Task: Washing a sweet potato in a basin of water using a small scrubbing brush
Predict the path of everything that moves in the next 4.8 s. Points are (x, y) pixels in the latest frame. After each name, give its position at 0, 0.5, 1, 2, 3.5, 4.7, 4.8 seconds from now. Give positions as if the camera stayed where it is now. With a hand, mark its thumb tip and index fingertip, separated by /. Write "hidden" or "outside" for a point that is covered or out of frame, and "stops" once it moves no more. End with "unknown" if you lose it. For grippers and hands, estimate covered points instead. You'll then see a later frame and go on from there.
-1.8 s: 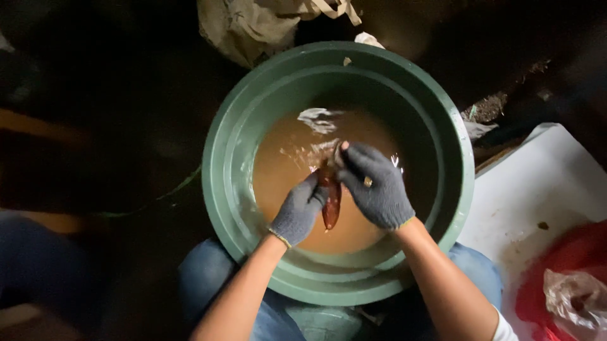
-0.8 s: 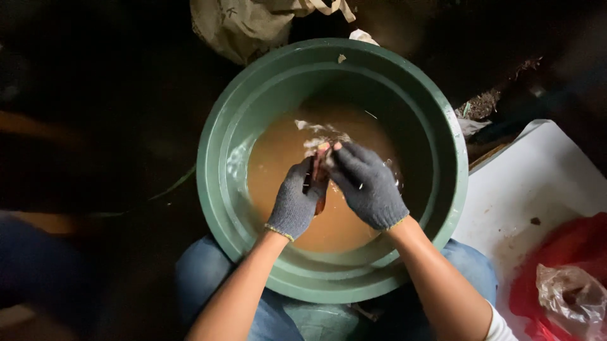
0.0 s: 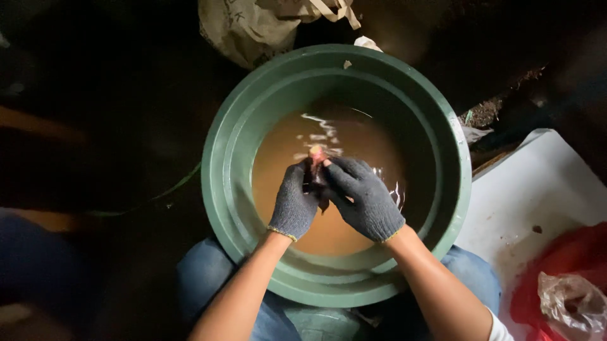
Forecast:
small scrubbing brush: (322, 179) (325, 169) (332, 156) (320, 183) (322, 179) (340, 152) (332, 160)
right hand: (324, 189)/(321, 158) (330, 177)/(330, 149) (340, 169)/(338, 140) (325, 189)/(318, 173) (326, 186)/(323, 168) (345, 161)/(344, 136) (340, 173)/(337, 143)

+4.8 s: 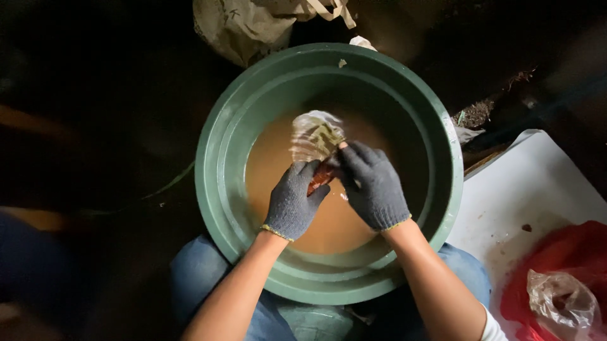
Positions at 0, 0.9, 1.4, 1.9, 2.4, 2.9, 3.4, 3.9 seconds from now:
reddish sweet potato: (322, 177) (321, 172) (322, 173) (295, 166) (292, 169) (295, 166) (301, 167) (306, 196)
small scrubbing brush: (334, 161) (338, 156) (343, 151) (335, 164) hidden hidden hidden hidden
left hand: (326, 184)/(322, 166) (324, 188)/(321, 169) (324, 191)/(320, 164) (306, 168)/(292, 154) (294, 161)/(278, 156) (298, 163)/(281, 155) (317, 179)/(297, 157) (302, 201)/(302, 193)
right hand: (341, 175)/(339, 144) (337, 173)/(345, 144) (341, 165)/(347, 136) (333, 177)/(336, 154) (340, 200)/(339, 188) (340, 206)/(339, 191) (337, 209)/(341, 199) (340, 190)/(348, 175)

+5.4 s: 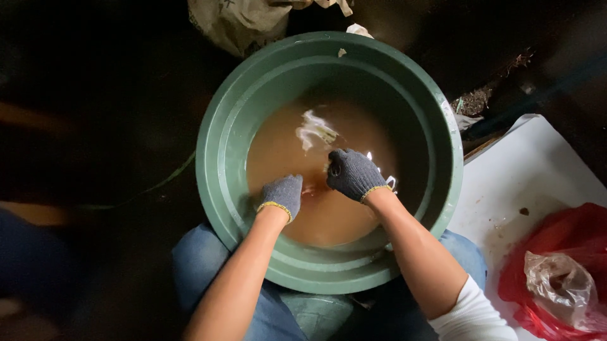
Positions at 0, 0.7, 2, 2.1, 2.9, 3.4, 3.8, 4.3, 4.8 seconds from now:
reddish sweet potato: (306, 190) (311, 199) (307, 210) (307, 203) (291, 180) (296, 179) (297, 181) (303, 168) (301, 158)
left hand: (291, 194)/(295, 187) (296, 208)/(295, 204) (296, 211)/(293, 203) (295, 207)/(293, 200) (296, 188)/(288, 177) (303, 186)/(293, 188) (302, 184)/(295, 187) (308, 177)/(299, 160) (305, 165)/(292, 147)
right hand: (328, 180)/(334, 164) (327, 186)/(333, 173) (327, 180)/(333, 169) (327, 182)/(334, 168) (332, 171)/(335, 161) (336, 181)/(340, 173) (335, 178)/(339, 171) (330, 159)/(339, 139) (326, 165)/(329, 136)

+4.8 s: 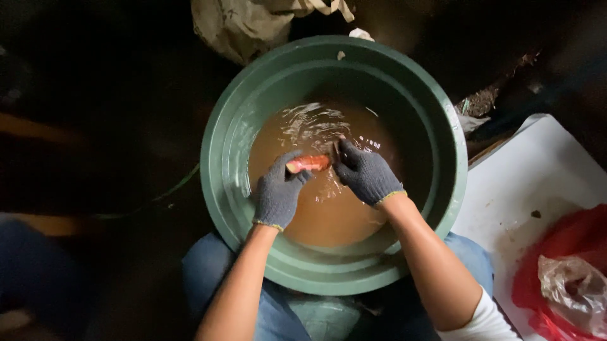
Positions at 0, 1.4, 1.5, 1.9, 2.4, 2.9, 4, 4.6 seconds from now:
reddish sweet potato: (309, 164) (303, 164) (305, 160) (306, 161) (307, 168) (317, 167) (315, 160) (320, 154)
small scrubbing brush: (337, 152) (313, 166) (308, 168) (305, 168) (329, 155) (334, 153) (335, 145) (312, 163)
left hand: (313, 170)/(300, 153) (292, 161)/(292, 160) (290, 160)/(288, 161) (297, 158)/(292, 165) (286, 160)/(298, 169) (303, 163)/(297, 181) (297, 159)/(294, 174) (301, 160)/(304, 179)
right hand: (335, 170)/(337, 141) (320, 194)/(317, 153) (317, 195)/(313, 158) (311, 194)/(309, 159) (333, 174)/(336, 137) (335, 172)/(341, 139) (334, 163)/(342, 130) (316, 186)/(315, 152)

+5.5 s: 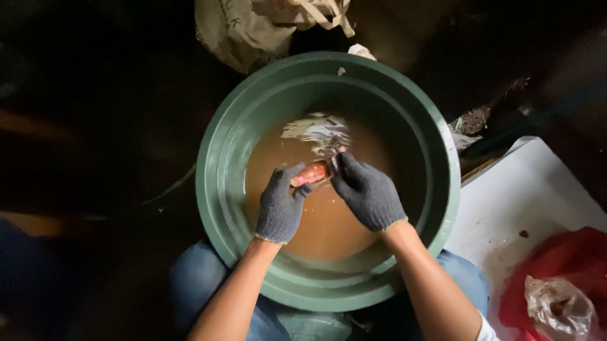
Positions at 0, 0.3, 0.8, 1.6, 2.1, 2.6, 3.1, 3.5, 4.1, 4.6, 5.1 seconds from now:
reddish sweet potato: (313, 174) (319, 170) (312, 177) (304, 165) (298, 179) (308, 186) (310, 189) (305, 187) (308, 187) (313, 191) (318, 202)
small scrubbing brush: (334, 165) (358, 153) (321, 173) (340, 163) (307, 206) (304, 197) (308, 192) (295, 227) (303, 203) (309, 196) (335, 176)
left hand: (314, 183)/(302, 166) (312, 181)/(307, 162) (304, 180)/(310, 164) (290, 167)/(278, 147) (284, 168)/(291, 157) (302, 175)/(307, 168) (306, 176)/(314, 165) (295, 165)/(313, 175) (293, 170)/(310, 166) (307, 177)/(316, 174) (312, 184)/(327, 174)
right hand: (334, 184)/(340, 154) (356, 168)/(368, 141) (322, 191)/(322, 163) (336, 169)/(341, 153) (311, 216)/(303, 194) (310, 209)/(306, 187) (314, 198)/(311, 184) (297, 236)/(292, 216) (308, 212)/(306, 196) (314, 198)/(313, 187) (333, 179)/(338, 158)

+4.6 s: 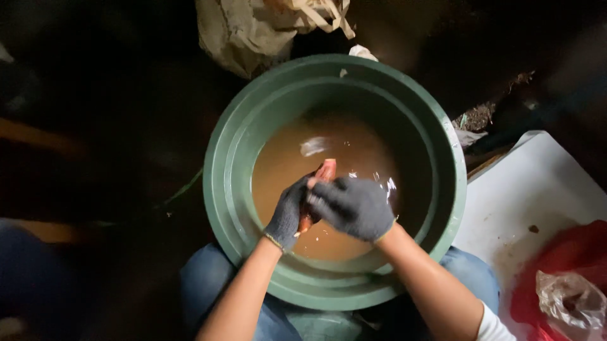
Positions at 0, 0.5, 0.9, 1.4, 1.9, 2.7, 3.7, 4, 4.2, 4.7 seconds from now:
small scrubbing brush: (310, 196) (336, 176) (330, 168) (348, 164) (342, 166) (334, 168) (342, 170) (346, 168) (346, 166) (350, 165)
left hand: (310, 179)/(319, 175) (314, 185)/(329, 175) (312, 183)/(321, 174) (309, 184)/(318, 164) (300, 181)/(310, 160) (311, 185)/(314, 166) (307, 185)/(318, 166) (312, 186)/(323, 167) (316, 182)/(326, 165) (309, 180)/(313, 157)
right hand: (316, 198)/(314, 187) (334, 179)/(338, 159) (335, 172)/(334, 155) (348, 170)/(352, 142) (341, 179)/(344, 148) (335, 185)/(335, 153) (326, 189)/(345, 140) stops

